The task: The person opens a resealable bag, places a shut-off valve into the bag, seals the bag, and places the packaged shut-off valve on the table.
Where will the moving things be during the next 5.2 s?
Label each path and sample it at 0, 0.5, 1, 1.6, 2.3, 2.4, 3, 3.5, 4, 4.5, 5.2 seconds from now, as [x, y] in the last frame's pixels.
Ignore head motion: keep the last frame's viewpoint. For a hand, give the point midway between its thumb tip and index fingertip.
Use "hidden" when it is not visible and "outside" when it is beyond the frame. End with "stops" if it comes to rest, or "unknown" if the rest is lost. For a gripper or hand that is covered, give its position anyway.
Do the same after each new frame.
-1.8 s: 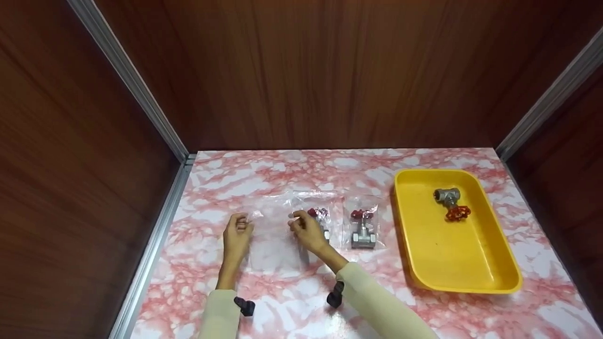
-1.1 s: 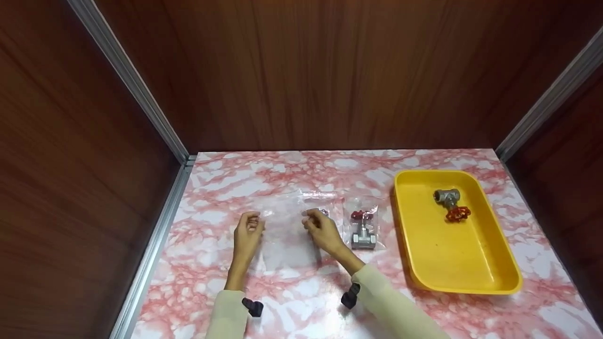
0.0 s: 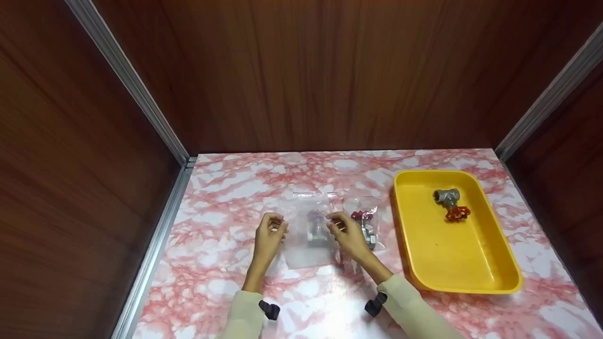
clear resealable plastic bag: [306, 232] [316, 231] [327, 230] [333, 229] [335, 228] [335, 228] [335, 238] [338, 239] [336, 247] [331, 254] [331, 259]
left hand: [290, 217] [299, 217] [309, 216] [316, 215] [318, 215] [318, 215] [320, 214] [322, 216] [334, 220] [338, 221] [342, 227]
right hand: [332, 218] [342, 219] [352, 220] [361, 221] [364, 221] [365, 220] [362, 226] [367, 229] [361, 234] [352, 241] [350, 247]

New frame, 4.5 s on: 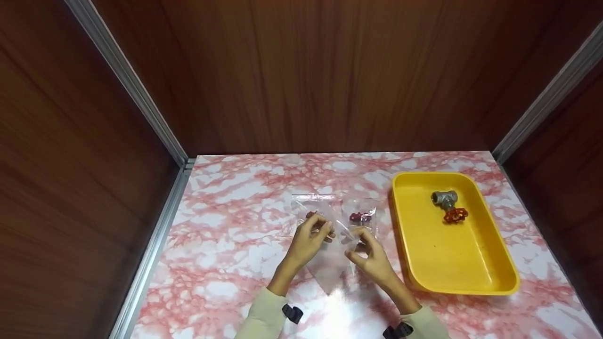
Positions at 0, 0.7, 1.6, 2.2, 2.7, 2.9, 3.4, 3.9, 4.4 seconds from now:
left hand: [337, 222] [341, 229] [343, 234] [347, 236] [340, 239] [338, 239] [330, 236] [329, 234] [341, 229]
right hand: [351, 243] [349, 248] [349, 235] [347, 235] [354, 232] [359, 231] [369, 230] [367, 229] [361, 232]

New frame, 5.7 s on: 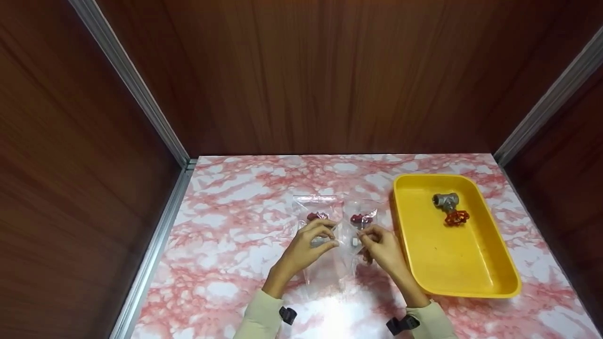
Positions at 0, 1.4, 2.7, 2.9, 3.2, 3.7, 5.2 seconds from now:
right hand: [364, 233] [392, 216] [425, 194] [428, 190] [433, 188] [442, 186] [452, 195]

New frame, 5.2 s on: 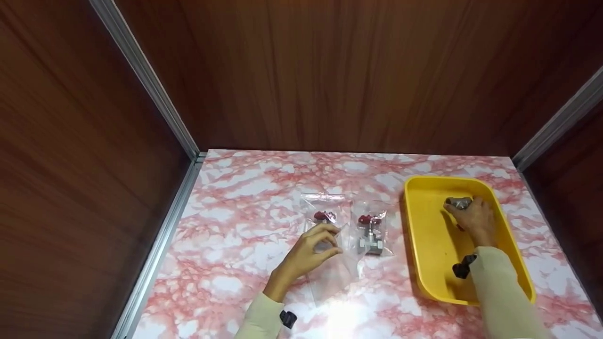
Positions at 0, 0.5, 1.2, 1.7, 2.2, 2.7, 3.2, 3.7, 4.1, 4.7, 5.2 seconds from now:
metal shut-off valve with red handwheel: [463, 211] [463, 211] [462, 212] [463, 213] [462, 215] [460, 214] [459, 215] [457, 217] [455, 213] [450, 208] [445, 209]
right hand: [465, 199] [465, 203] [464, 206] [464, 208] [464, 208] [462, 206] [460, 207] [458, 209] [456, 206] [451, 201] [446, 203]

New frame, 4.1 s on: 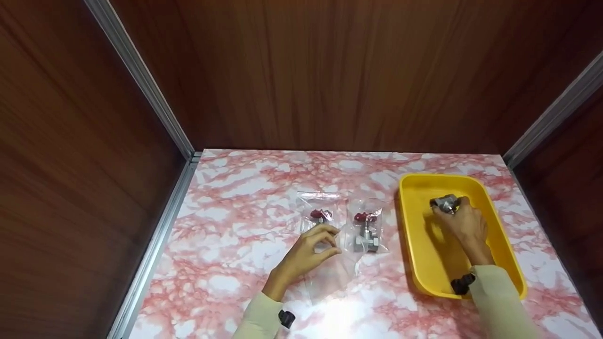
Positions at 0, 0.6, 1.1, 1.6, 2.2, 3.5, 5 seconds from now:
metal shut-off valve with red handwheel: [449, 209] [444, 205] [439, 205] [432, 206] [423, 209] [385, 226] [361, 252]
right hand: [450, 202] [445, 197] [440, 200] [434, 201] [424, 204] [387, 225] [365, 251]

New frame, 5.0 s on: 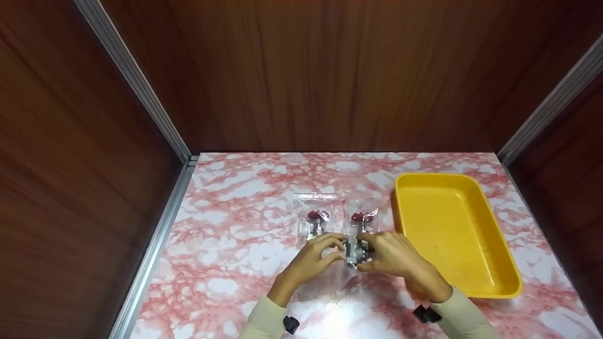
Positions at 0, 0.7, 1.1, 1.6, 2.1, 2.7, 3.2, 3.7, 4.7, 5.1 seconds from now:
metal shut-off valve with red handwheel: [358, 251] [356, 256] [355, 257] [352, 258] [351, 260] [352, 259] [351, 259] [350, 261] [348, 259] [343, 262]
left hand: [349, 252] [350, 255] [350, 256] [349, 258] [349, 259] [348, 258] [349, 257] [350, 243] [351, 239] [343, 241]
right hand: [361, 250] [361, 256] [359, 260] [356, 258] [355, 258] [355, 254] [358, 257] [356, 259] stops

